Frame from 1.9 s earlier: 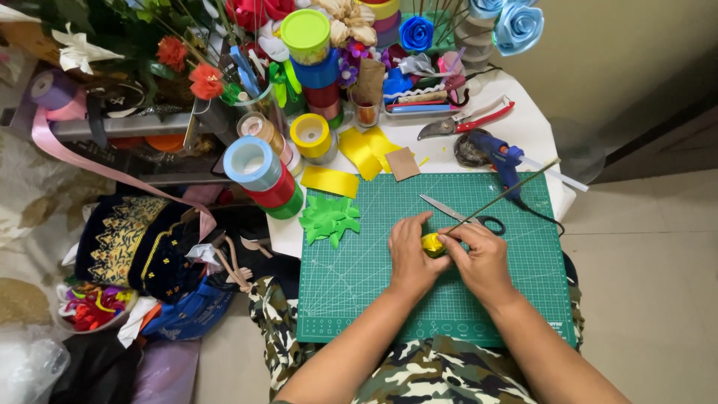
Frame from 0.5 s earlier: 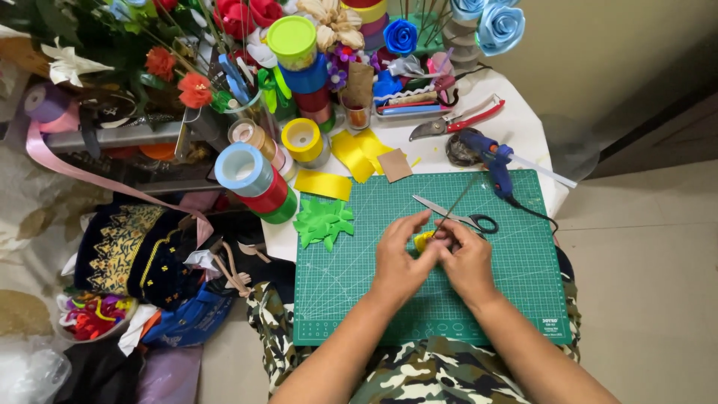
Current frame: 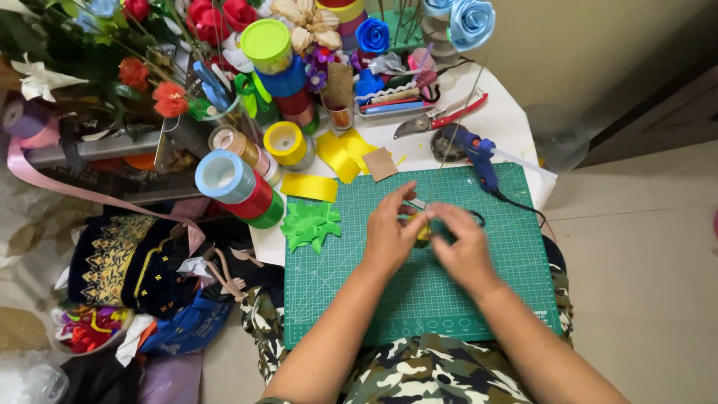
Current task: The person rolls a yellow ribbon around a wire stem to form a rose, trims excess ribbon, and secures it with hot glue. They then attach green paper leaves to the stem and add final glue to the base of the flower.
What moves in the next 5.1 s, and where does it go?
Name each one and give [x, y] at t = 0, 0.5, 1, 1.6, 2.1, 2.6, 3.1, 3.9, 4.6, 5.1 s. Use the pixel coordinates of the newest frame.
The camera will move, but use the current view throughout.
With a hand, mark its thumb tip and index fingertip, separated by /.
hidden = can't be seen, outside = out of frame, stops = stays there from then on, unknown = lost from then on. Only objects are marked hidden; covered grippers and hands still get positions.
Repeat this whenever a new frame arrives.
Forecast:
yellow ribbon rose on wire stem: [423, 232] [409, 230] [405, 247] [405, 239] [411, 242] [416, 243] [418, 243] [405, 238] [397, 233] [412, 240]
blue hot glue gun: [476, 151] [476, 151] [485, 151] [486, 269] [483, 287] [478, 294] [476, 293] [499, 269] [477, 155] [474, 155]
left hand: [430, 215]/[413, 183] [424, 196]/[413, 189] [418, 227]/[416, 220] [393, 232]/[392, 227] [370, 227]/[367, 226] [374, 235]/[371, 235] [378, 236]/[377, 236] [365, 230]/[362, 230] [350, 224]/[345, 222] [362, 227]/[358, 225]
right hand: [429, 234]/[428, 212] [483, 197]/[501, 176] [479, 163]/[487, 154] [487, 289]/[482, 284] [483, 310]/[492, 283] [472, 316]/[484, 284] [471, 315]/[484, 284] [490, 280]/[509, 259] [469, 169]/[484, 151] [398, 286]/[411, 215]

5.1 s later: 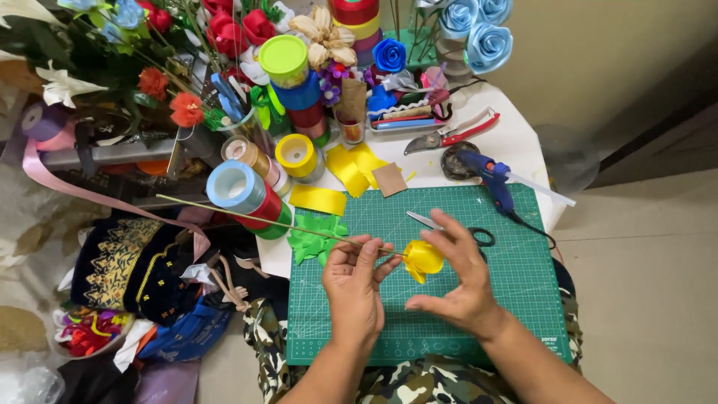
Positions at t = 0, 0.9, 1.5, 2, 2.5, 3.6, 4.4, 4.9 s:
yellow ribbon rose on wire stem: [423, 258] [433, 263] [436, 263] [436, 265] [434, 265] [424, 266] [395, 250] [396, 250]
blue hot glue gun: [490, 175] [490, 175] [490, 175] [490, 175] [490, 175] [490, 175] [485, 171] [469, 258]
left hand: [373, 243]/[368, 241] [389, 252]/[386, 253] [396, 257]/[394, 254] [397, 259]/[397, 257] [395, 257]/[395, 256] [399, 253]/[401, 252] [399, 251]/[397, 233] [405, 258]/[383, 224]
right hand: [408, 306]/[424, 234] [418, 270]/[422, 251] [423, 265]/[424, 253] [430, 265]/[426, 255] [423, 269]/[422, 252] [420, 269]/[415, 255] [478, 181]/[487, 178] [474, 280]/[475, 290]

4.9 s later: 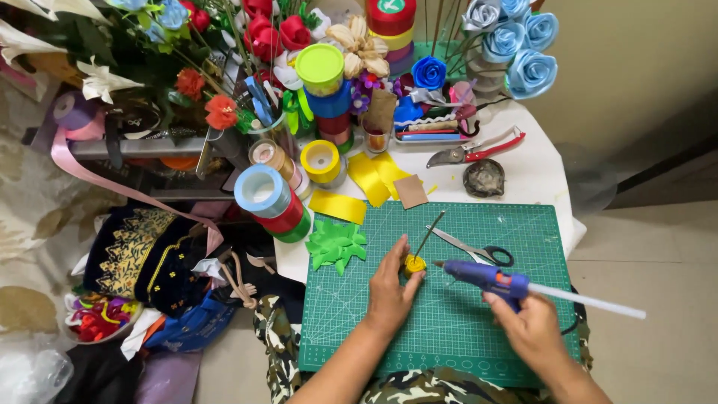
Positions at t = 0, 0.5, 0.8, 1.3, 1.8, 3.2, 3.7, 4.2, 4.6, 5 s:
blue hot glue gun: [489, 279] [468, 275] [467, 275] [471, 280] [460, 280] [460, 285] [456, 293] [468, 286] [478, 276] [514, 183]
right hand: [491, 301]/[490, 310] [468, 293]/[470, 289] [467, 292]/[470, 288] [471, 299]/[472, 293] [461, 297]/[464, 291] [460, 302]/[463, 293] [457, 310]/[463, 289] [469, 302]/[477, 287] [477, 294]/[486, 276] [511, 194]/[520, 195]

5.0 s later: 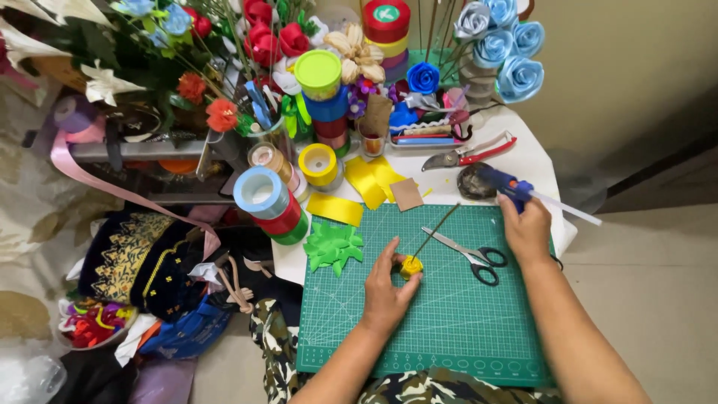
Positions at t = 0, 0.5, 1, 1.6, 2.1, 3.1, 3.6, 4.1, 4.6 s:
yellow ribbon rose on wire stem: [412, 266] [412, 266] [412, 265] [427, 276] [433, 314] [442, 330] [460, 349] stops
green four-leaf calyx piece: hidden hidden hidden hidden hidden [374, 230] [428, 242] [474, 306] [431, 248]
left hand: [418, 276]/[396, 240] [418, 273]/[396, 240] [429, 292]/[390, 233] [329, 251]/[327, 247] [323, 243]/[319, 246] [360, 223]/[354, 215] [403, 237]/[408, 227] [448, 323]/[460, 319] [405, 249]/[398, 222]
right hand: [503, 196]/[511, 197] [482, 253]/[488, 247] [421, 254]/[412, 250] [441, 269]/[435, 263] [449, 294]/[439, 285] [441, 299]/[430, 292] [442, 304]/[433, 294] stops

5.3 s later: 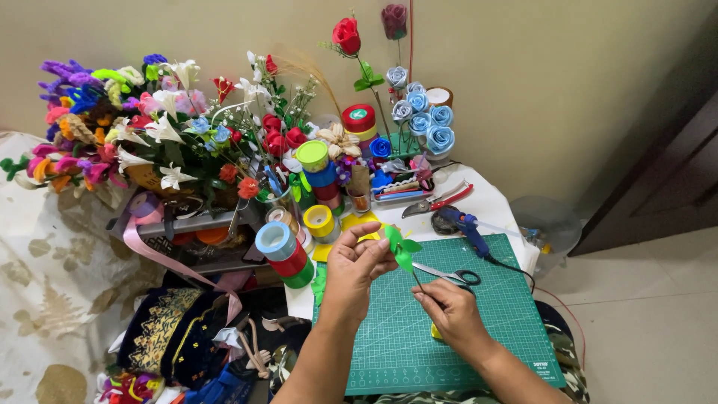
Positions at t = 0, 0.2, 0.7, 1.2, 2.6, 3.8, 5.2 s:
yellow ribbon rose on wire stem: [435, 331] [436, 328] [440, 320] [439, 320] [448, 316] [442, 316] [427, 281]
green four-leaf calyx piece: [401, 248] [413, 258] [440, 288] [439, 306] hidden [444, 312] [438, 285]
left hand: [385, 241]/[380, 228] [399, 251]/[399, 239] [432, 281]/[433, 267] [444, 295]/[449, 281] [446, 312]/[450, 304] [436, 319]/[437, 315] [425, 334]/[437, 342]
right hand: [417, 296]/[412, 290] [420, 298]/[419, 286] [447, 287]/[447, 271] [448, 304]/[449, 296] [445, 323]/[441, 313] [447, 329]/[451, 324] [490, 301]/[478, 297]

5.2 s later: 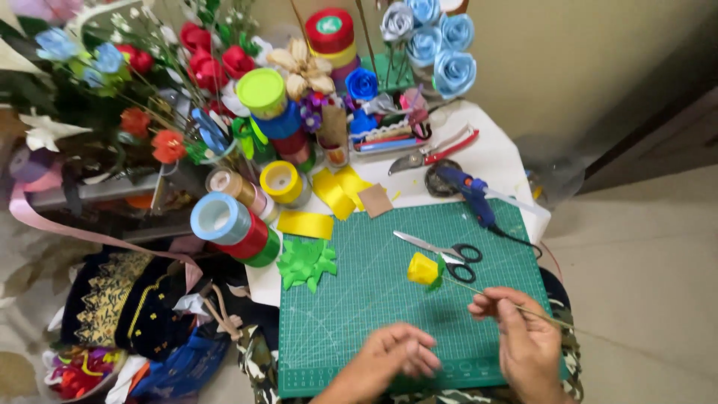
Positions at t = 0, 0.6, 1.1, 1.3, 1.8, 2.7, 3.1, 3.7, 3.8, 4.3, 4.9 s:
yellow ribbon rose on wire stem: [423, 269] [403, 330] [386, 354] [390, 360] [414, 355] [383, 335] [338, 307] [363, 328] [372, 337] [397, 356] [401, 359]
blue hot glue gun: [470, 190] [470, 190] [470, 190] [470, 190] [470, 190] [470, 190] [469, 188] [523, 230] [537, 291] [507, 380] [502, 377]
green four-leaf calyx piece: [438, 276] [428, 318] [406, 332] [401, 333] [411, 324] [395, 311] [357, 290] [379, 304] [386, 311] [392, 326] [394, 324]
left hand: [420, 339]/[434, 347] [359, 344]/[408, 283] [373, 368]/[368, 276] [382, 379]/[362, 279] [421, 375]/[368, 288] [386, 346]/[354, 274] [326, 312]/[322, 265] [361, 335]/[340, 269] [367, 347]/[341, 274] [408, 381]/[341, 297] [413, 385]/[344, 306]
right hand: [504, 301]/[488, 293] [471, 303]/[456, 303] [436, 295]/[423, 302] [439, 306]/[414, 326] [474, 374]/[432, 332] [483, 316]/[467, 281] [466, 207]/[485, 183] [505, 237]/[503, 226] [519, 304]/[514, 278] [484, 376]/[488, 358] [486, 378]/[484, 365]

